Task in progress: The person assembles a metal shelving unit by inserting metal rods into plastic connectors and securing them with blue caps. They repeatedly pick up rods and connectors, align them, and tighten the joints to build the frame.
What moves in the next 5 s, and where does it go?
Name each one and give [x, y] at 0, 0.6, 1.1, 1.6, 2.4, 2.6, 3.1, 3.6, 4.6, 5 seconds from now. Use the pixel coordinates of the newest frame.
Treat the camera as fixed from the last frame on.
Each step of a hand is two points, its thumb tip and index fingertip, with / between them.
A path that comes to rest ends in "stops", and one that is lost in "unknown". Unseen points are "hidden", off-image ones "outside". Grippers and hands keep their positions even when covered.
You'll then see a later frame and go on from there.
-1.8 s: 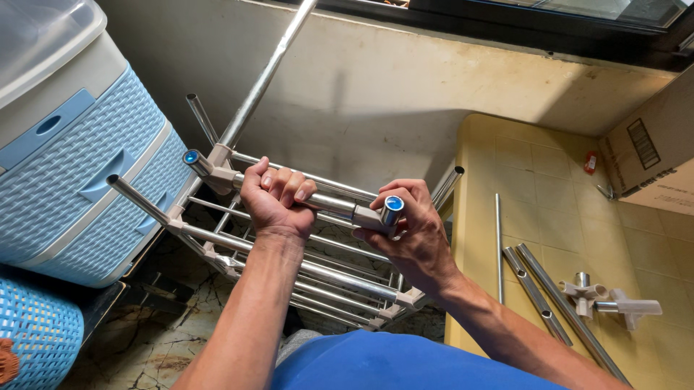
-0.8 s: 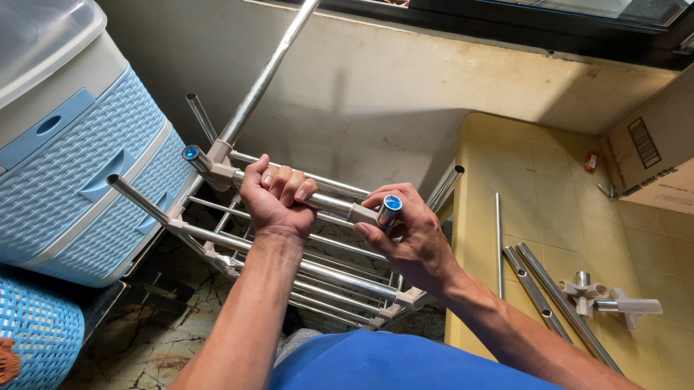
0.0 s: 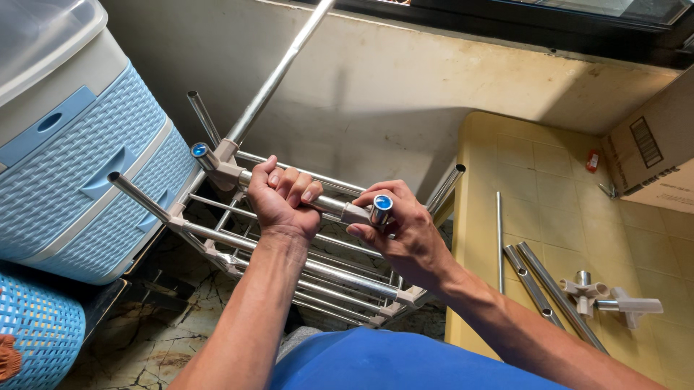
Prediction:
L-shaped metal rod frame: [257, 104] [266, 106] [258, 108] [263, 111] [271, 111] [268, 111] [260, 112] [265, 112] [293, 124] [342, 129]
plastic corner connector with blue cap: [370, 213] [376, 217] [372, 219] [370, 225] [373, 235] [369, 236] [369, 229] [369, 235] [322, 283] [292, 287]
left hand: [271, 156]/[273, 183] [282, 163]/[284, 188] [278, 167]/[280, 194] [280, 173]/[281, 199] [284, 179]/[284, 202] [277, 172]/[282, 197] [280, 177]/[281, 199] [285, 182]/[284, 201] [269, 189]/[254, 212] [289, 178]/[264, 195]
right hand: [348, 233]/[356, 208] [352, 234]/[359, 207] [349, 236]/[356, 211] [348, 240]/[355, 217] [349, 252]/[357, 224] [347, 252]/[354, 223] [347, 244]/[352, 222] [350, 251]/[353, 222] [374, 224]/[369, 208] [378, 188]/[381, 166]

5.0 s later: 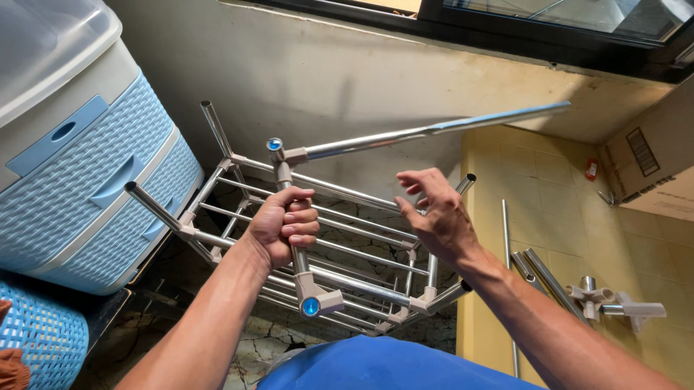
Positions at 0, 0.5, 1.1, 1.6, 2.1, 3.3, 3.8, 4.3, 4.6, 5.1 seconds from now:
L-shaped metal rod frame: [363, 142] [365, 156] [371, 170] [386, 195] [398, 182] [386, 182] [366, 179] [301, 171] [266, 168] [231, 166]
plastic corner connector with blue cap: [314, 299] [271, 286] [244, 224] [237, 215] [253, 206] [235, 213] [206, 210] [137, 240] [99, 259] [73, 273]
plastic corner connector with blue cap: [590, 297] [590, 297] [590, 297] [590, 297] [590, 297] [599, 286] [564, 253] [513, 233] [486, 229] [457, 203]
left hand: [310, 190]/[287, 207] [306, 183]/[285, 194] [285, 140]/[285, 139] [391, 203]/[398, 214] [408, 188]/[409, 194] [422, 201]/[420, 207] [392, 188]/[391, 194] [329, 173]/[330, 180] [295, 168]/[297, 175] [263, 164]/[268, 167]
right hand: [398, 200]/[401, 178] [396, 177]/[400, 162] [391, 192]/[399, 195] [400, 223]/[409, 224] [455, 256]/[460, 266] [601, 289]/[613, 292] [579, 266]/[575, 257] [529, 247]/[523, 226] [502, 234]/[491, 223] [472, 205]/[466, 201]

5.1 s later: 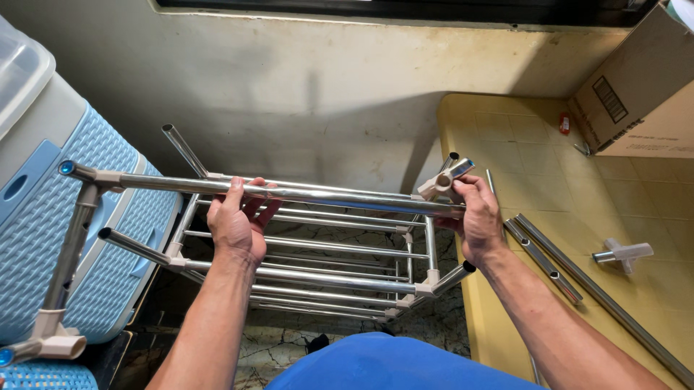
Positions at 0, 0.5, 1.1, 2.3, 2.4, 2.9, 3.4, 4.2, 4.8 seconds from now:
L-shaped metal rod frame: [201, 186] [202, 180] [204, 166] [244, 148] [244, 145] [239, 140] [234, 153] [227, 158] [232, 161]
plastic corner connector with blue cap: [46, 342] [102, 298] [59, 299] [93, 266] [84, 260] [81, 255] [78, 275] [56, 282] [56, 281]
plastic corner connector with blue cap: [445, 182] [433, 177] [461, 183] [504, 207] [504, 207] [500, 201] [480, 194] [467, 198] [467, 201]
left hand: [236, 178]/[242, 180] [280, 182]/[274, 173] [295, 172]/[288, 168] [314, 153]/[312, 152] [313, 151]/[311, 151] [308, 146]/[308, 147] [302, 155]/[302, 156] [295, 158]/[298, 160] [296, 160]/[297, 164]
right hand: [460, 181]/[453, 178] [446, 174]/[439, 174] [469, 180]/[461, 179] [502, 207]/[493, 198] [501, 208]/[491, 199] [499, 201]/[484, 190] [476, 191]/[464, 190] [457, 193]/[452, 196] [449, 199]/[447, 195]

